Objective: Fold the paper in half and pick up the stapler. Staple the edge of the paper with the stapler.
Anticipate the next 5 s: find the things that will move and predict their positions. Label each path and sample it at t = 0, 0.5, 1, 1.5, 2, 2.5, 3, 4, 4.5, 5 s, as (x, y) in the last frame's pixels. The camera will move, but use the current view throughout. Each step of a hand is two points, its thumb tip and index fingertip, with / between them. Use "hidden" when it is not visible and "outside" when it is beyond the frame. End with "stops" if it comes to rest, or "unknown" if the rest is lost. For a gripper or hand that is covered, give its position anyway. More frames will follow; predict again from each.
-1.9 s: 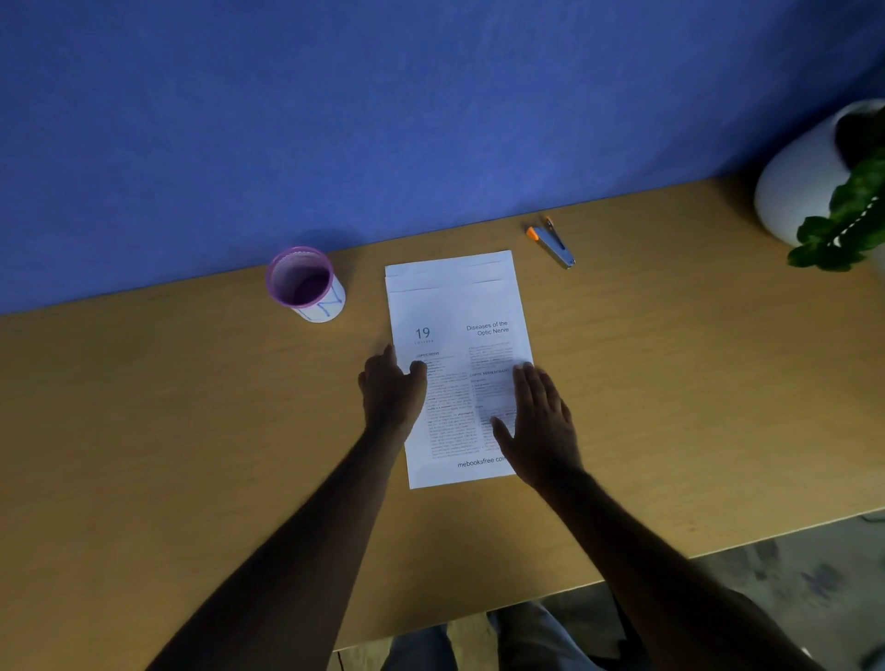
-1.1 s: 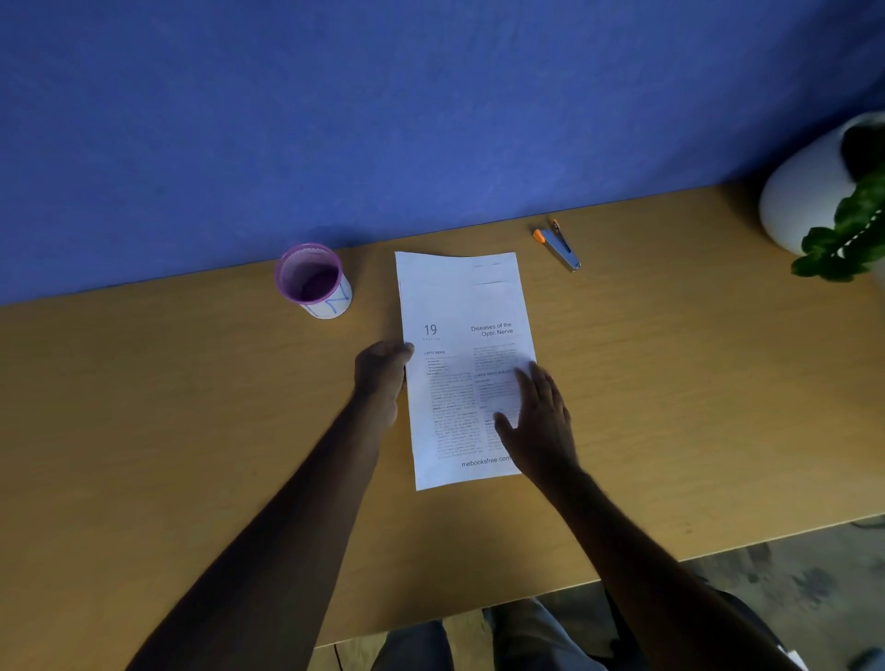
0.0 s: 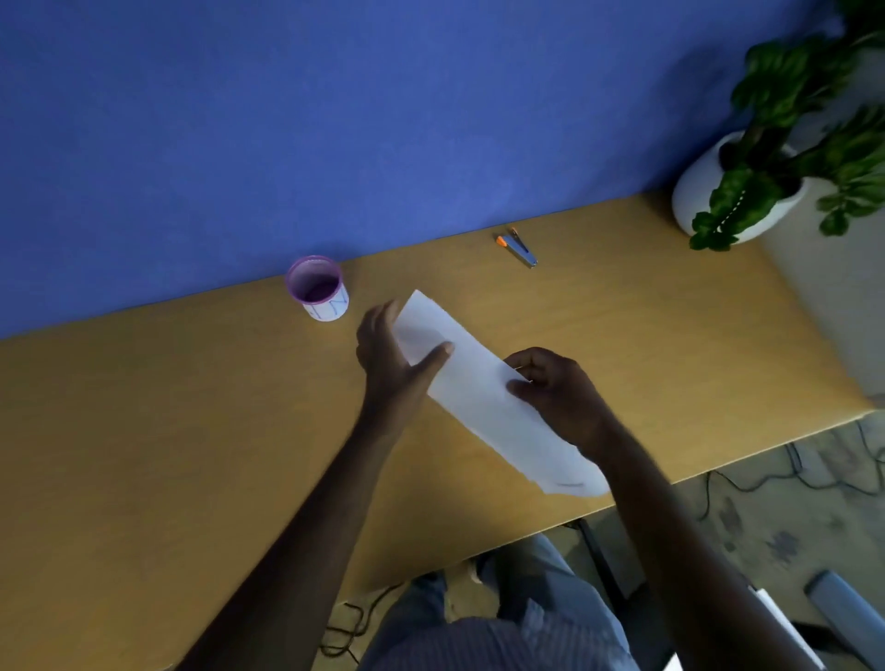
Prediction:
stack of printed white paper: (495, 403) (521, 406) (512, 396) (509, 390) stops
small blue and orange stapler: (516, 248) (516, 248) (516, 248) (517, 247) (512, 353) (487, 364) stops
left hand: (452, 346)/(405, 303) (476, 360)/(458, 368) (460, 355)/(452, 359) (459, 353)/(456, 353) (460, 354)/(456, 357) stops
right hand: (513, 387)/(505, 375) (520, 360)/(510, 348) (527, 296)/(540, 275) (535, 267)/(534, 260) (513, 328)/(507, 331) (475, 366)/(480, 356) stops

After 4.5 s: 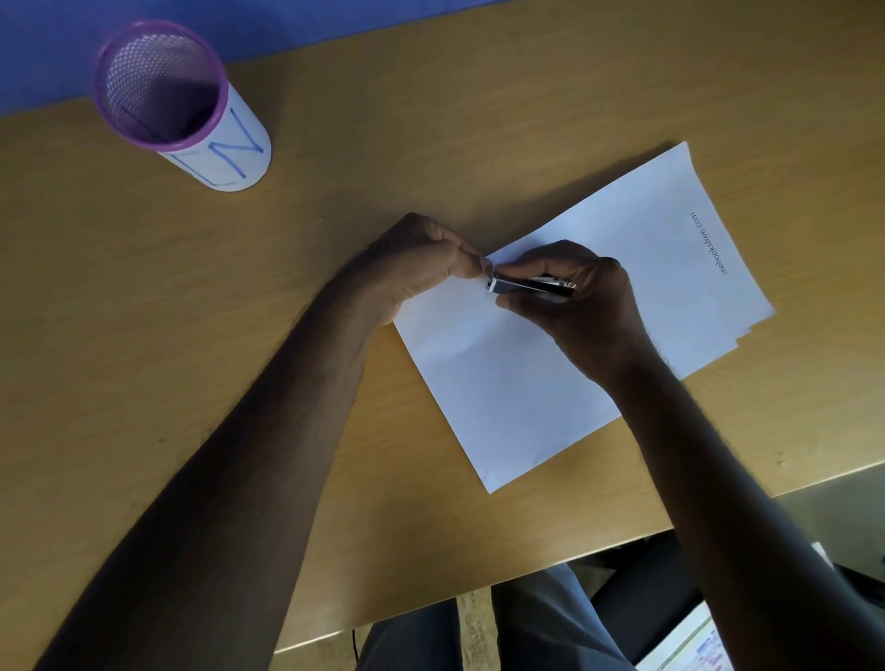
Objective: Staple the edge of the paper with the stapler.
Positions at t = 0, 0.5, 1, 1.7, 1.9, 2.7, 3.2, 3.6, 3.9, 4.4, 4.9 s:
stack of printed white paper: (574, 321) (570, 325) (570, 321) (573, 321) (572, 321) (574, 325) (574, 325) (572, 323) (570, 330) (568, 342) (567, 340)
small blue and orange stapler: (531, 286) (532, 291) (531, 277) (526, 276) (525, 276) (530, 278) (534, 272) (527, 281) (524, 283) (520, 287) (565, 261)
right hand: (505, 298)/(505, 270) (512, 296)/(512, 272) (518, 284)/(510, 259) (512, 283)/(510, 253) (511, 279)/(508, 252) (515, 248)/(504, 249) (524, 275)/(519, 258) (521, 292)/(519, 276) (519, 295)/(511, 274) (519, 294)/(508, 278) (560, 267)/(547, 224)

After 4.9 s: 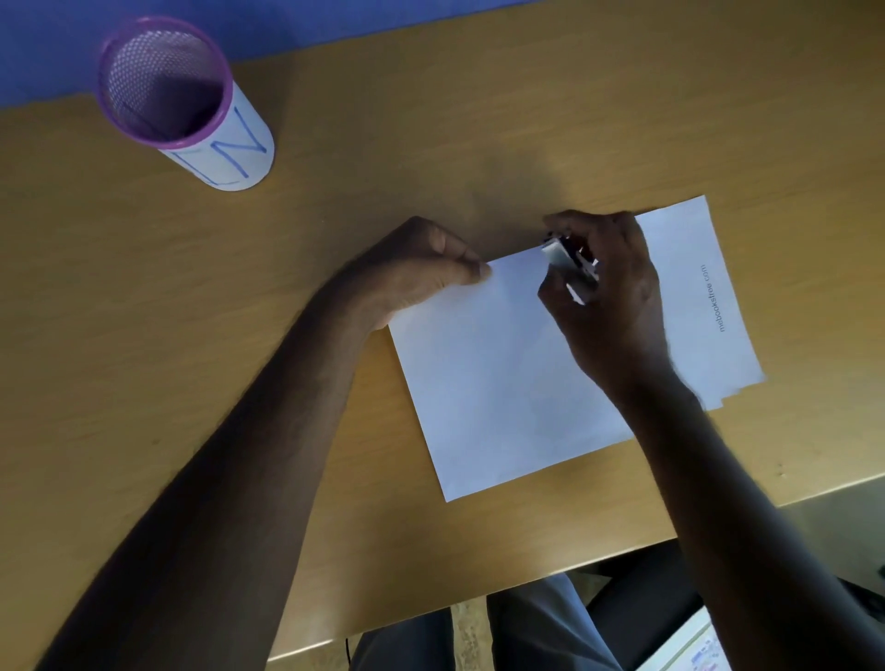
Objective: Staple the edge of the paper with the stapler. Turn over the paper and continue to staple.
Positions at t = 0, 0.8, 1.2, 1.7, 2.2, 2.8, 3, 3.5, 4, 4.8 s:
stack of printed white paper: (570, 347) (514, 409) (448, 346) (476, 354) (549, 297) (526, 337) (530, 341) (537, 340) stops
small blue and orange stapler: (570, 268) (579, 290) (576, 363) (559, 395) (655, 361) (591, 332) (550, 284) (497, 312) (480, 316) (478, 309)
left hand: (489, 272)/(488, 271) (501, 262)/(497, 275) (500, 278)/(484, 251) (493, 277)/(504, 299) (479, 202)/(496, 214) (445, 280)/(442, 308) (447, 284)/(448, 271) (439, 272)/(456, 285) (443, 279)/(455, 285) (444, 273)/(452, 276)
right hand: (564, 274)/(551, 230) (543, 294)/(552, 297) (537, 295)/(533, 306) (511, 317)/(523, 303) (654, 297)/(699, 290) (565, 298)/(546, 282) (534, 294)/(527, 292) (480, 318)/(496, 291) (475, 318)/(482, 299) (469, 309)/(479, 291)

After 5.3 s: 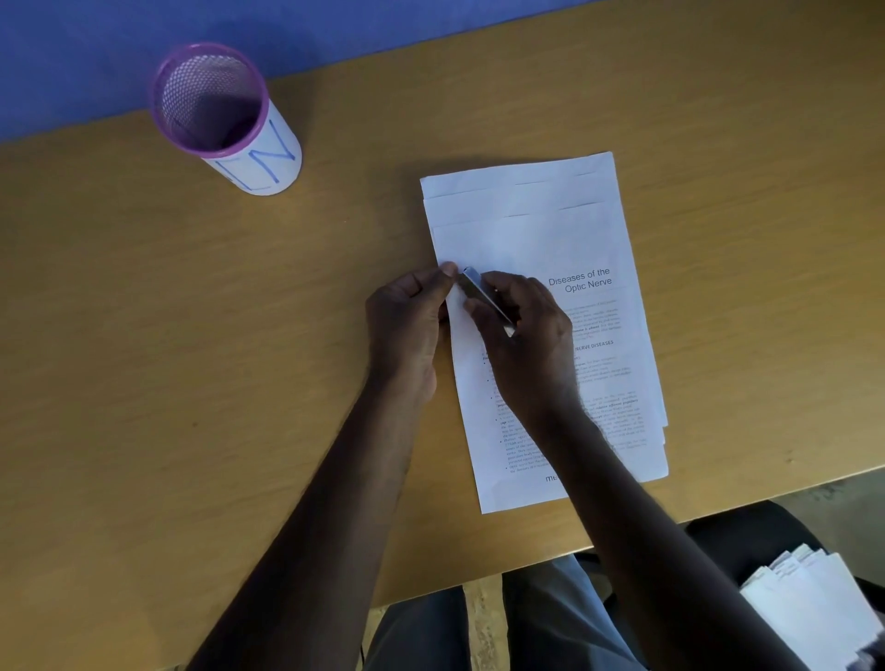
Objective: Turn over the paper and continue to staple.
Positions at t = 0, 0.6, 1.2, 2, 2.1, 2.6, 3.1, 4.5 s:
small blue and orange stapler: (488, 299) (490, 288) (485, 296) (483, 289) (482, 289) (492, 277) (496, 292) (496, 311)
right hand: (477, 298)/(485, 284) (481, 282)/(488, 268) (471, 297)/(479, 277) (467, 271)/(474, 275) (466, 271)/(475, 272) (481, 270)/(485, 266) (482, 297)/(485, 266) (488, 315)/(486, 287)

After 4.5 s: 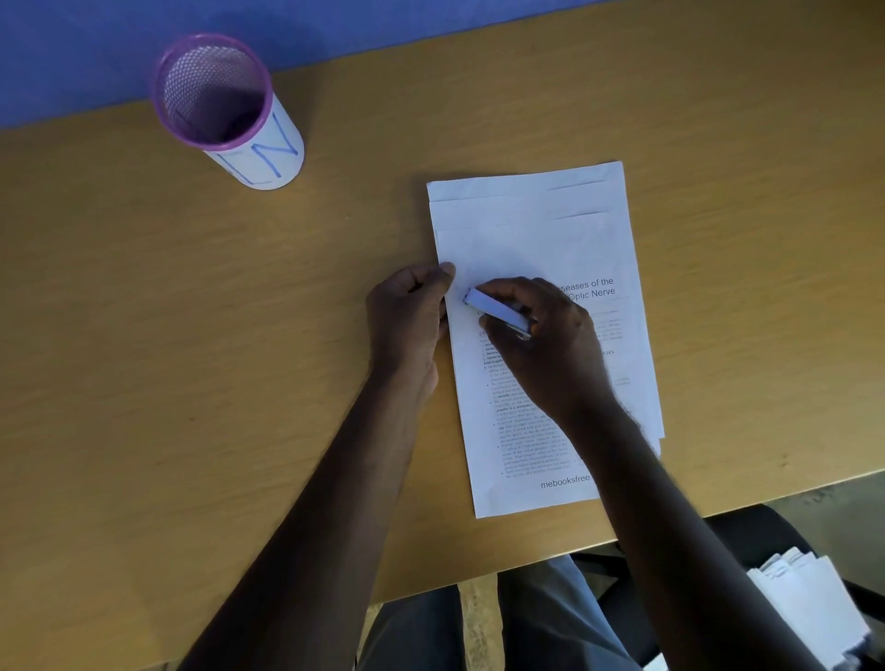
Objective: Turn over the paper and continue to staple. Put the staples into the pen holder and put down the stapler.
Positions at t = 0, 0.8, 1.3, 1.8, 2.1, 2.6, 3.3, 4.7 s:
small blue and orange stapler: (498, 311) hidden hidden (510, 314) (485, 309) hidden hidden (547, 258)
left hand: (449, 266)/(460, 270) (400, 306)/(367, 265) (397, 308)/(359, 260) (398, 307)/(361, 260) (383, 299)/(352, 259) (270, 176)/(183, 145) (275, 146)/(178, 114) (470, 292)/(438, 243)
right hand: (490, 316)/(489, 287) (491, 305)/(500, 274) (463, 287)/(468, 290) (472, 277)/(477, 284) (437, 263)/(442, 263) (271, 79)/(292, 79) (205, 69)/(215, 59) (534, 297)/(547, 275)

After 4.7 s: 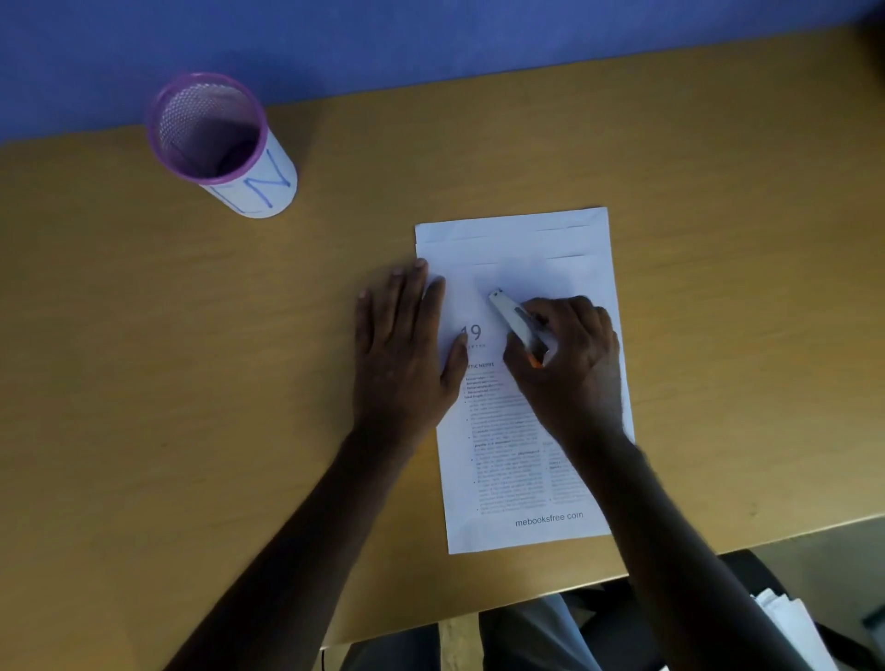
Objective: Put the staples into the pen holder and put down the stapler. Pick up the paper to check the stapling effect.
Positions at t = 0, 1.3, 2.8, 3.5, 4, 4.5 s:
stack of printed white paper: (526, 376) (526, 376) (550, 309) (574, 180) (581, 171) (578, 163)
small blue and orange stapler: (521, 325) (696, 66) (696, 66) (696, 66) hidden hidden
left hand: (455, 329)/(425, 279) (454, 326)/(425, 278) (440, 230)/(445, 207) (429, 149)/(455, 109) (437, 139)/(481, 97) (438, 139)/(477, 105)
right hand: (517, 337)/(531, 316) (614, 315)/(642, 297) (611, 280)/(613, 265) (637, 223)/(649, 178) (647, 218)/(661, 170) (650, 221)/(658, 180)

